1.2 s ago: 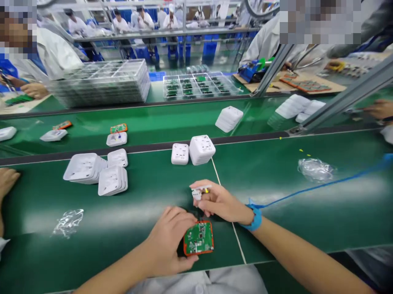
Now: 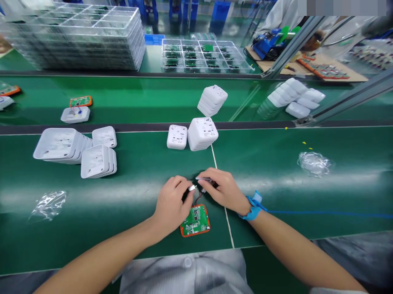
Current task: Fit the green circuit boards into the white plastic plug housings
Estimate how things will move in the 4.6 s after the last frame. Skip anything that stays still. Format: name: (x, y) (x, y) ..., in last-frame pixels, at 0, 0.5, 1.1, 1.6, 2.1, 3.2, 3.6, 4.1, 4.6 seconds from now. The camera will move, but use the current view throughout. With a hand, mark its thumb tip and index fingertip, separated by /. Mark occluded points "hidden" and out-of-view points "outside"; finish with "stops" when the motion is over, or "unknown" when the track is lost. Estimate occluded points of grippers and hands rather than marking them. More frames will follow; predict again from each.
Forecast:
green circuit board with orange rim: (195, 221) (188, 219) (186, 220) (215, 209) (217, 214) (217, 177) (217, 181) (206, 177) (216, 175)
white plastic plug housing: (177, 136) (177, 136) (177, 136) (178, 132) (176, 184) (187, 191) stops
left hand: (191, 190)/(193, 191) (192, 189)/(193, 193) (192, 189)/(192, 196) (181, 156)/(186, 142) (179, 173)/(180, 175) (192, 220)/(189, 177) (193, 221)/(189, 176) (188, 211)/(189, 176) (190, 212)/(192, 180)
right hand: (201, 181)/(198, 182) (202, 186)/(196, 189) (200, 187)/(192, 190) (212, 173)/(206, 166) (201, 190)/(194, 185) (191, 191)/(188, 195) (188, 190)/(190, 199) (195, 197)/(194, 194) (195, 186)/(199, 192)

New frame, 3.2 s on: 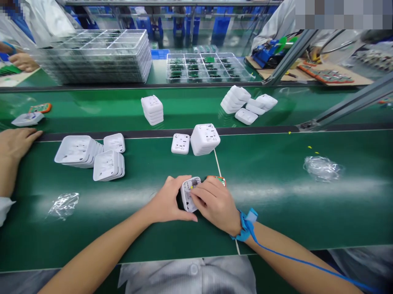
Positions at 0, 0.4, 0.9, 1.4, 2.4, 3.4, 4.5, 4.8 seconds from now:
green circuit board with orange rim: (220, 180) (219, 185) (210, 180) (218, 178) (241, 173) (125, 126) stops
white plastic plug housing: (191, 194) (189, 194) (192, 193) (192, 196) (223, 170) (128, 109) stops
stack of white plug housings: (235, 99) (235, 99) (235, 99) (235, 99) (235, 99) (177, 98) (175, 142) (175, 142)
short stack of white plug housings: (258, 107) (258, 107) (258, 107) (258, 107) (258, 107) (206, 93) (168, 107) (153, 110)
left hand: (196, 223)/(193, 180) (197, 225)/(192, 180) (193, 215)/(193, 180) (195, 215)/(196, 184) (194, 208)/(187, 170) (176, 116)/(178, 89) (171, 159)/(179, 133) (172, 160)/(177, 131)
right hand: (195, 194)/(192, 198) (192, 193)/(194, 203) (199, 200)/(198, 197) (198, 189)/(203, 195) (223, 183)/(221, 151) (210, 107)/(206, 92) (181, 120)/(171, 110) (171, 120)/(160, 113)

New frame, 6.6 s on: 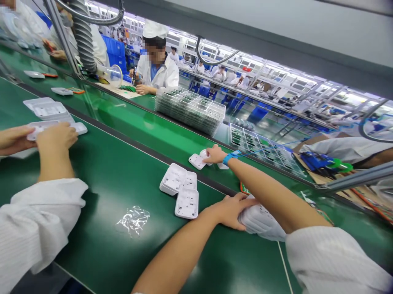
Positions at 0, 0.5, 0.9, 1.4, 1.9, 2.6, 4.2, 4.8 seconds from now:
green circuit board with orange rim: (312, 208) (312, 208) (312, 208) (312, 208) (312, 208) (312, 208) (312, 208) (248, 177)
short stack of white plug housings: (204, 155) (200, 145) (181, 152) (252, 164) (311, 219) (332, 249) (236, 232) (224, 194)
left hand: (249, 233)/(262, 202) (251, 234)/(261, 201) (255, 222)/(256, 204) (257, 233)/(271, 203) (265, 232)/(270, 201) (275, 216)/(259, 188) (259, 262)/(238, 221) (233, 208)/(223, 186)
right hand: (202, 163)/(207, 156) (195, 153)/(198, 138) (181, 162)/(181, 145) (251, 177)/(252, 147) (321, 240)/(332, 197) (358, 264)/(353, 232) unknown

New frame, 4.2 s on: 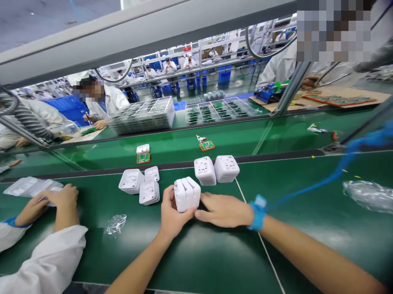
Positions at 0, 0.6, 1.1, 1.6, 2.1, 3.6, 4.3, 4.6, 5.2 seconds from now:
green circuit board with orange rim: (206, 145) (197, 147) (177, 139) (202, 236) (219, 246) (221, 232) (223, 231) stops
short stack of white plug housings: (187, 194) (184, 172) stops
left hand: (194, 205)/(177, 187) (188, 178)/(174, 167) (179, 179)/(182, 175) (193, 214)/(190, 210) (229, 228)/(223, 212) (225, 216)/(217, 216) (220, 214)/(221, 214) (217, 210)/(218, 213) (218, 212)/(221, 218)

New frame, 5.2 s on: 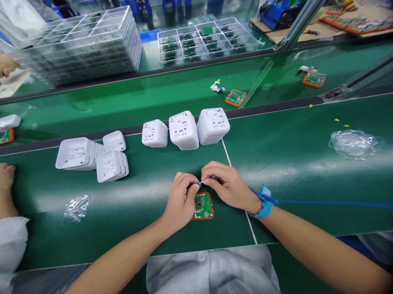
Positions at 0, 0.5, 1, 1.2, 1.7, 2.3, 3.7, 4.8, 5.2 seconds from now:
green circuit board with orange rim: (203, 206) (208, 217) (234, 235) (242, 237) hidden hidden (214, 183) (254, 141) (229, 89)
white plastic plug housing: (153, 131) (153, 131) (167, 152) (173, 162) (193, 192) (193, 190) (198, 188) (237, 125) (220, 79)
left hand: (197, 183)/(200, 189) (195, 183)/(199, 190) (184, 147)/(187, 126) (181, 141)/(183, 123) (188, 179)/(192, 186) (195, 191)/(194, 174) (203, 211)/(193, 164) (197, 199)/(194, 169) (196, 197)/(198, 178)
right hand: (204, 179)/(204, 184) (204, 180)/(203, 187) (212, 173)/(220, 162) (217, 174)/(216, 163) (205, 193)/(197, 195) (194, 195)/(193, 184) (208, 192)/(205, 189) (234, 125)/(235, 120) (220, 78)/(227, 81)

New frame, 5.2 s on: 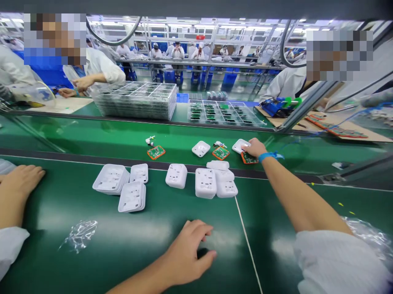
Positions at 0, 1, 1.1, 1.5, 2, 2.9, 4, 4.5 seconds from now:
green circuit board with orange rim: (249, 158) (241, 150) stops
white plastic plug housing: (241, 146) (234, 139) stops
green circuit board with orange rim: (220, 153) (220, 153) (220, 153) (220, 153) (208, 146) (189, 136) outside outside
tall stack of white plug housings: (225, 181) (226, 185) (228, 188) (246, 207) (250, 219) (246, 195) (240, 200) (240, 200)
white plastic plug housing: (201, 149) (197, 144) (209, 146) (244, 172) (248, 185) stops
left hand: (212, 255)/(217, 232) (201, 148)/(197, 143) (208, 151)/(205, 146) (242, 180)/(245, 166) (219, 152)/(216, 141) (188, 136)/(180, 130) outside/(189, 287) (167, 263)/(177, 252)
right hand: (239, 143)/(244, 147) (217, 175)/(217, 165) (221, 182)/(220, 166) (248, 209)/(248, 188) (249, 226)/(258, 208) (232, 208)/(244, 191) outside/(198, 258) (224, 267)/(208, 273)

